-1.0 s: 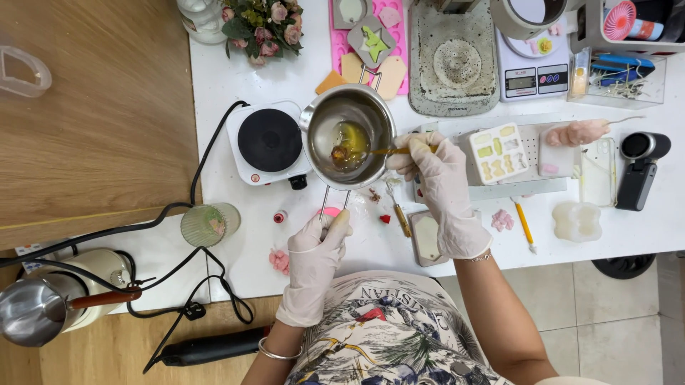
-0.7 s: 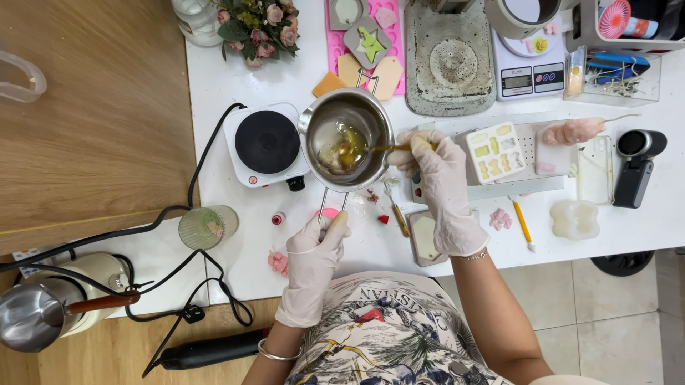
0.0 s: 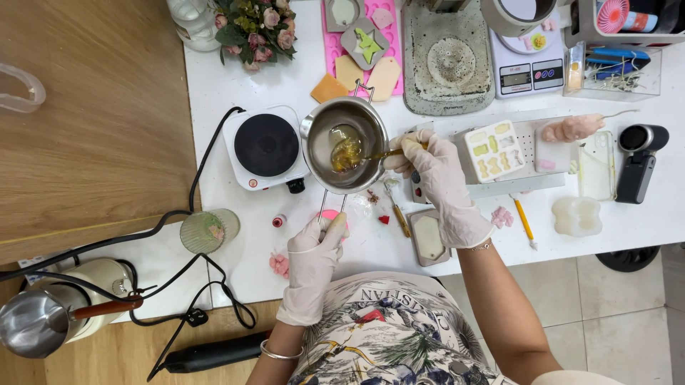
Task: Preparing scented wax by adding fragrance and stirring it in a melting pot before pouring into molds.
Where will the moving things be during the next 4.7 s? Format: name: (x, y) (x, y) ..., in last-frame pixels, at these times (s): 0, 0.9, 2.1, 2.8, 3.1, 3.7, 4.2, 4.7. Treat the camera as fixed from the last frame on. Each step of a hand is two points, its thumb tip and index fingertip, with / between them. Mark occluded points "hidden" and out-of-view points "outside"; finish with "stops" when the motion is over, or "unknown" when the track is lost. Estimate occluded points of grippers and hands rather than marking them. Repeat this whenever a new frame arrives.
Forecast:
gold stirring spoon: (379, 156) (383, 144) (380, 141) (374, 157) (375, 142) (373, 145) (372, 142) (370, 154)
right hand: (410, 138)/(400, 142) (406, 137)/(397, 142) (401, 134)/(393, 139) (394, 135)/(386, 140) (393, 135)/(385, 140) (391, 133)/(384, 138) (389, 135)/(381, 141) (389, 138)/(380, 143)

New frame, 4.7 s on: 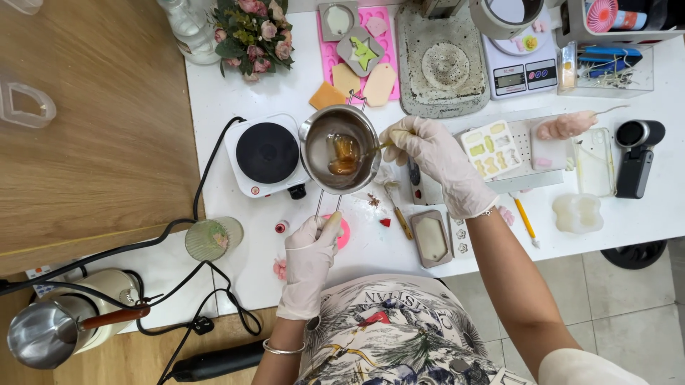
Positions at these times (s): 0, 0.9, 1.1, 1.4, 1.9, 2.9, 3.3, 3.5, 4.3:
stainless steel melting pot: (340, 149) (344, 148) (343, 149) (344, 147) (344, 148) (348, 141) (352, 138) (349, 137) (340, 144)
gold stirring spoon: (375, 150) (379, 135) (378, 139) (379, 133) (378, 148) (405, 119) (406, 122) (397, 127) (374, 139)
right hand: (394, 132)/(385, 138) (398, 130)/(389, 135) (396, 130)/(388, 134) (396, 130)/(387, 135) (392, 129)/(385, 134) (429, 115)/(418, 116) (432, 119)/(418, 114) (417, 128)/(407, 124) (394, 132)/(385, 134)

